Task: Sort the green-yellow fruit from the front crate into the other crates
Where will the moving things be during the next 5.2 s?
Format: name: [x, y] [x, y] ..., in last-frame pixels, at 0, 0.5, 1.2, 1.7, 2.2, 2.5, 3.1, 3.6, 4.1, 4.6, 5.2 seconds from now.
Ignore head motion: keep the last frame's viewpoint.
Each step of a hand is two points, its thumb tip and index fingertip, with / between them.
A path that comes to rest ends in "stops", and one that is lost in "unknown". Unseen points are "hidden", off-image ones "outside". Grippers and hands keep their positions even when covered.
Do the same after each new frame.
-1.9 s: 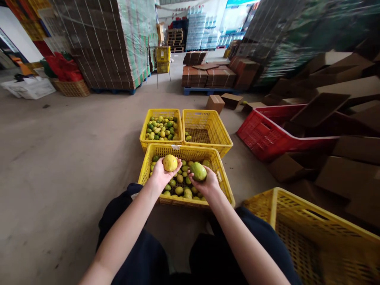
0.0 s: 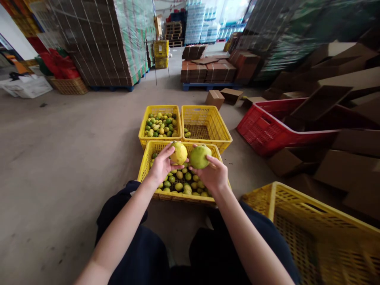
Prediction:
yellow lemon: [179, 154] [165, 154] [166, 159] [166, 159] [161, 160] [162, 160] [162, 161] [162, 161] [162, 161] [177, 171] [179, 173]
large bumpy green lemon: [200, 157] [197, 166] [197, 166] [198, 167] [202, 171] [201, 173] [204, 169] [199, 169] [200, 174] [195, 174] [198, 177]
left hand: [175, 147]/[179, 142] [163, 142]/[172, 145] [162, 152]/[168, 150] [163, 150]/[166, 150] [161, 150]/[163, 149] [161, 151]/[164, 150] [161, 151]/[165, 149] [162, 151]/[165, 150] [162, 152]/[165, 150] [176, 159]/[180, 159] [178, 162]/[182, 162]
right hand: [204, 156]/[197, 147] [199, 154]/[190, 157] [198, 157]/[192, 159] [199, 156]/[196, 157] [204, 158]/[198, 159] [206, 155]/[198, 161] [206, 156]/[201, 155] [201, 157]/[197, 156] [202, 157]/[201, 161] [201, 163]/[197, 163] [205, 163]/[199, 163]

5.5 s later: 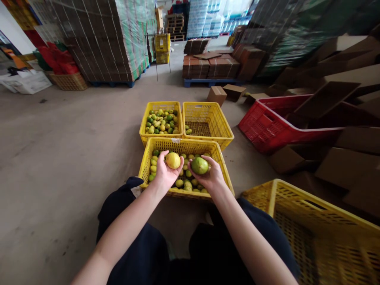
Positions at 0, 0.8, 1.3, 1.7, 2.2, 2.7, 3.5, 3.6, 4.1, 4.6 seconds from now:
yellow lemon: [173, 161] [178, 154] [180, 150] [179, 151] [165, 152] [174, 153] [173, 154] [172, 156] [178, 235] hidden
large bumpy green lemon: [199, 165] [202, 157] [202, 158] [198, 156] [212, 161] [204, 155] [203, 153] [203, 155] [264, 167] [274, 171]
left hand: [168, 151]/[171, 152] [177, 148]/[177, 144] [190, 158]/[182, 143] [189, 157]/[182, 143] [164, 141]/[175, 143] [168, 142]/[174, 136] [168, 144]/[172, 140] [169, 148]/[173, 144] [190, 227]/[183, 227] [174, 135]/[170, 136]
right hand: [201, 156]/[199, 156] [204, 151]/[203, 145] [195, 160]/[200, 147] [194, 162]/[199, 144] [216, 147]/[205, 148] [212, 145]/[204, 140] [203, 144]/[201, 140] [204, 145]/[201, 141] [254, 153]/[249, 144] [260, 156]/[255, 146]

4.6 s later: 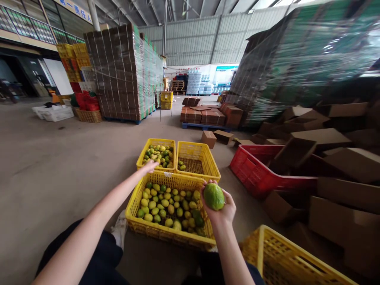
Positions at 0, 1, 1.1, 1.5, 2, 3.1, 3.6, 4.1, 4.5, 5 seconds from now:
large bumpy green lemon: [214, 196] [196, 170] [197, 158] [192, 161] stops
large pale yellow-green lemon: hidden hidden hidden hidden hidden [159, 177] [139, 174] [127, 178] [127, 177] [141, 173]
left hand: [163, 167]/[160, 168] [134, 214]/[135, 209] [133, 214]/[134, 209] [133, 220]/[138, 217] [152, 205]/[151, 202] [155, 171]/[163, 176] [137, 165]/[143, 168] [124, 172]/[130, 171] [125, 169]/[129, 170] [137, 169]/[143, 168]
right hand: [220, 190]/[218, 182] [193, 167]/[190, 167] [196, 168]/[193, 168] [200, 191]/[199, 187] [206, 191]/[205, 188] [191, 196]/[192, 192] [166, 211]/[165, 211] [156, 203]/[153, 202] [156, 199]/[154, 198] [163, 178]/[167, 173]

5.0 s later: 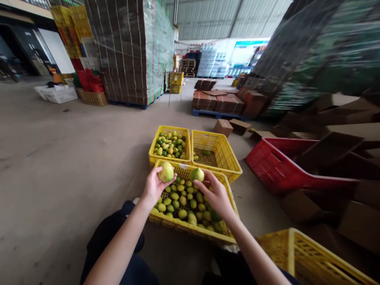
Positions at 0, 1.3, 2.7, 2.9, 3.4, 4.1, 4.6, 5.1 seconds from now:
large pale yellow-green lemon: [166, 172] [193, 179] [190, 185] stops
small green-yellow lemon: [197, 175] [210, 182] [209, 193] [209, 196] [210, 200] [200, 202] [214, 199] [209, 198]
left hand: [161, 167]/[167, 166] [202, 189]/[193, 170] [187, 176]/[197, 186] [186, 175]/[197, 186] [186, 176]/[199, 186] [184, 175]/[199, 185] stops
right hand: [193, 180]/[195, 173] [204, 187]/[210, 178] [209, 182]/[205, 187] [209, 186]/[206, 186] [208, 188]/[209, 191] [196, 189]/[194, 190] [211, 188]/[211, 188] [204, 187]/[204, 186]

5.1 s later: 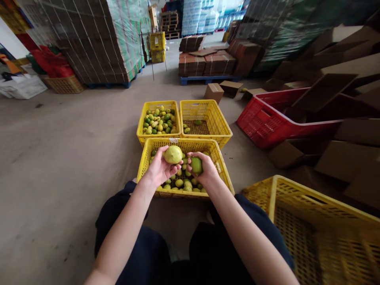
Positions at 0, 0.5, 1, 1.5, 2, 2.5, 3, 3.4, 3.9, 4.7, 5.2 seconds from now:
large pale yellow-green lemon: [173, 154] [170, 157] [173, 157] [175, 151] [174, 150] [177, 151] [181, 153] [181, 153] [178, 153] [174, 151] [168, 155]
small green-yellow lemon: [197, 165] [197, 160] [201, 159] [194, 158] [192, 152] [194, 153] [201, 157] [199, 156] [196, 156] [194, 156] [199, 154]
left hand: [168, 147]/[181, 154] [165, 152]/[176, 156] [168, 152]/[180, 157] [184, 158]/[175, 143] [181, 158]/[176, 140] [179, 157]/[179, 141] [182, 160]/[182, 144] [180, 160]/[182, 145] [181, 160]/[177, 143] [182, 161]/[170, 140] [160, 142]/[175, 154]
right hand: [190, 155]/[190, 154] [197, 153]/[195, 151] [201, 152]/[198, 151] [193, 148]/[198, 149] [184, 159]/[196, 144] [186, 159]/[199, 144] [191, 162]/[205, 151] [190, 161]/[198, 159] [187, 161]/[201, 161] [185, 160]/[199, 154] [199, 144]/[197, 151]

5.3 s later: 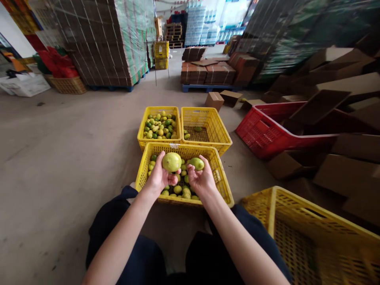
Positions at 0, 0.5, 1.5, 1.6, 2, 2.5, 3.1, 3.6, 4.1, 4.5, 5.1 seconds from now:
large pale yellow-green lemon: [172, 162] [170, 161] [162, 167] [163, 168] [168, 170] [178, 163] [190, 159] [189, 165] [181, 164] [179, 164] [189, 164]
small green-yellow lemon: [196, 164] [192, 163] [186, 160] [185, 158] [169, 158] [166, 160] [165, 160] [164, 164] [161, 165] [156, 164] [154, 164]
left hand: [163, 149]/[179, 162] [162, 150]/[177, 161] [160, 154]/[164, 151] [161, 157]/[168, 149] [163, 159]/[169, 153] [163, 153]/[171, 151] [162, 152]/[169, 152] [159, 152]/[173, 161] [158, 154]/[168, 159] [154, 154]/[163, 159] [152, 160]/[160, 159]
right hand: [199, 153]/[196, 161] [194, 154]/[192, 160] [188, 154]/[185, 148] [184, 156]/[183, 148] [163, 175]/[166, 151] [167, 166]/[173, 155] [192, 153]/[188, 155] [192, 152]/[183, 160] [185, 158]/[180, 157] [182, 166]/[180, 160] [196, 158]/[186, 160]

